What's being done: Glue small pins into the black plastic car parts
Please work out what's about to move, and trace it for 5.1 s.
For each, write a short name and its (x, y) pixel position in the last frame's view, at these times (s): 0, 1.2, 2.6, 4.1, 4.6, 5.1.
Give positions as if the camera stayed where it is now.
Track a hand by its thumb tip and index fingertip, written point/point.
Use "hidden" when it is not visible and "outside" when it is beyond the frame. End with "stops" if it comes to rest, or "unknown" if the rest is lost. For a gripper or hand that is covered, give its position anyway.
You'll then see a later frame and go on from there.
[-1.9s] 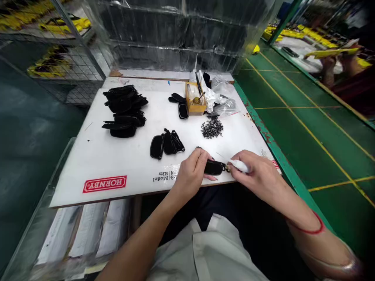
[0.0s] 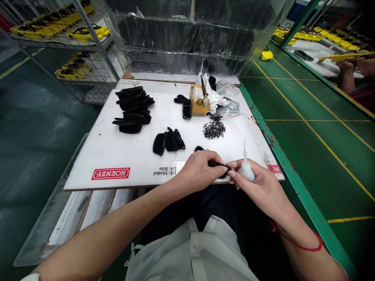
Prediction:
white glue bottle with needle nozzle: (246, 169) (247, 171) (274, 179) stops
left hand: (224, 168)/(226, 169) (226, 170)/(224, 171) (211, 169)/(217, 167) stops
right hand: (230, 171)/(228, 167) (230, 173)/(228, 169) (263, 171)/(264, 168) stops

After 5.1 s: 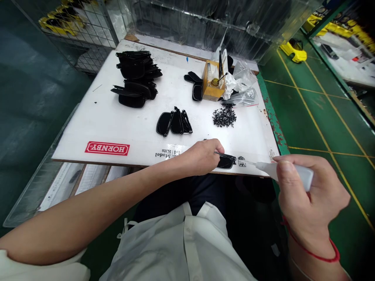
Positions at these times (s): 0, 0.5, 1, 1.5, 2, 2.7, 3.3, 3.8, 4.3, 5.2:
white glue bottle with needle nozzle: (290, 175) (273, 119) (261, 79) (300, 78) (284, 141) (268, 144) (306, 104) (236, 70) (194, 106) (218, 107)
black plastic car part: (226, 161) (224, 159) (209, 149) (208, 149) (208, 149) (208, 150) (204, 150) (197, 146) (197, 162) (188, 167)
thin metal rod tool: hidden hidden (236, 73) (252, 80) (238, 138) (230, 138) (254, 103) (220, 70) hidden hidden
left hand: (217, 158)/(224, 156) (216, 155)/(223, 155) (209, 151)/(211, 145) (209, 151)/(209, 144) (209, 151)/(209, 145) (210, 152)/(211, 145) (205, 154)/(203, 144) (198, 150)/(193, 141) (193, 160)/(194, 154) (183, 166)/(184, 159)

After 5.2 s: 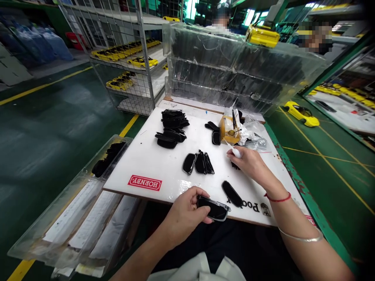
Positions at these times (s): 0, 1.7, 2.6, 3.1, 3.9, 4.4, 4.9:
white glue bottle with needle nozzle: (236, 152) (265, 183) (259, 194) (264, 199) (263, 202) (259, 205) (259, 207)
black plastic car part: (213, 209) (234, 211) (244, 218) (243, 215) (245, 224) (250, 233) (241, 231)
small black pin: hidden (242, 188) (241, 194) (240, 197) (240, 197) (239, 205) (240, 207)
left hand: (210, 208)/(208, 199) (229, 203)/(226, 195) (240, 209)/(233, 197) (240, 209)/(233, 195) (239, 210)/(238, 203) (244, 212)/(244, 209) (242, 211)/(242, 209)
right hand: (230, 155)/(229, 156) (246, 189)/(244, 186) (247, 194)/(243, 194) (241, 198)/(241, 195) (244, 198)/(241, 194) (242, 209)/(238, 206) (241, 208)/(238, 210)

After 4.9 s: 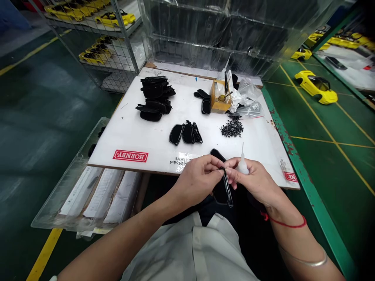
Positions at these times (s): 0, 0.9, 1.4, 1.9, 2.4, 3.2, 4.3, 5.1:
white glue bottle with needle nozzle: (243, 167) (285, 168) (271, 169) (269, 168) (271, 168) (289, 145) (275, 130) (306, 133)
black plastic car part: (223, 188) (230, 166) (230, 166) (231, 166) (231, 166) (229, 165) (223, 157) (222, 158)
thin metal rod tool: hidden hidden hidden hidden hidden hidden (232, 132) (253, 132)
left hand: (225, 171)/(226, 171) (221, 159)/(222, 154) (221, 158)/(222, 155) (222, 159)/(222, 155) (222, 158)/(222, 155) (220, 157)/(220, 154) (215, 150)/(215, 145) (216, 151)/(214, 146)
right hand: (225, 169)/(223, 172) (267, 164)/(274, 156) (263, 160)/(260, 159) (259, 161)/(258, 159) (260, 161)/(258, 158) (296, 131)/(283, 131) (249, 126)/(250, 121) (275, 125)/(278, 120)

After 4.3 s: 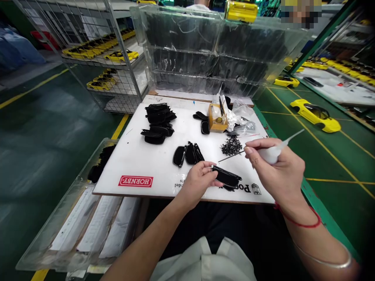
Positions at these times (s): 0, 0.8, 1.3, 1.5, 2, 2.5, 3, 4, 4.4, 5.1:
white glue bottle with needle nozzle: (271, 154) (298, 157) (284, 119) (258, 110) (254, 128) (266, 168) (259, 184) (255, 189) stops
black plastic car part: (226, 177) (225, 179) (219, 183) (193, 175) (154, 132) stops
black plastic car part: (179, 155) (179, 155) (179, 155) (179, 155) (179, 155) (179, 155) (183, 156) (219, 184) (220, 186) (222, 187)
thin metal rod tool: (233, 155) (252, 155) (254, 121) (236, 113) hidden hidden hidden hidden hidden hidden
left hand: (219, 171)/(217, 166) (219, 172)/(217, 166) (214, 176)/(211, 171) (192, 170)/(186, 165) (146, 129)/(143, 125) (170, 150)/(171, 144) (190, 160)/(187, 157) (230, 188)/(225, 183) (228, 189)/(223, 178) (228, 189)/(222, 177)
right hand: (247, 150)/(248, 145) (270, 149)/(272, 144) (267, 116)/(266, 114) (249, 106)/(247, 105) (241, 125)/(241, 121) (249, 165)/(248, 162) (242, 180)/(240, 179) (236, 188)/(232, 186) stops

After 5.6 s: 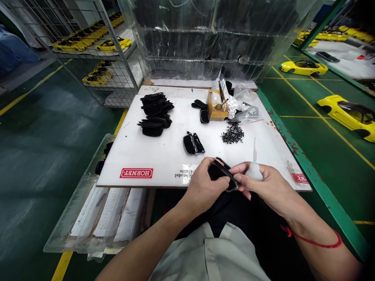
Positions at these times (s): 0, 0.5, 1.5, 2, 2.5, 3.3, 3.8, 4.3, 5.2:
white glue bottle with needle nozzle: (254, 172) (253, 172) (241, 136) (224, 133) (254, 143) (258, 157) (257, 168) (255, 169) (261, 178)
black plastic car part: (222, 176) (223, 175) (217, 170) (216, 173) (222, 177) (224, 180) (227, 186) (229, 187) (225, 176)
small black pin: hidden hidden hidden hidden (233, 151) (232, 166) (233, 172) (232, 175) (242, 173)
left hand: (227, 177)/(223, 167) (229, 178)/(224, 172) (224, 170)/(219, 165) (225, 171)/(220, 169) (225, 162)/(224, 170) (230, 168)/(231, 173) (233, 170)/(234, 175) (234, 170)/(235, 176) (218, 162)/(225, 166)
right hand: (234, 175)/(230, 173) (234, 175)/(231, 173) (232, 139)/(231, 140) (224, 135)/(225, 137) (236, 149)/(235, 149) (238, 162)/(234, 158) (236, 172)/(232, 169) (236, 175)/(233, 173) (246, 178)/(246, 178)

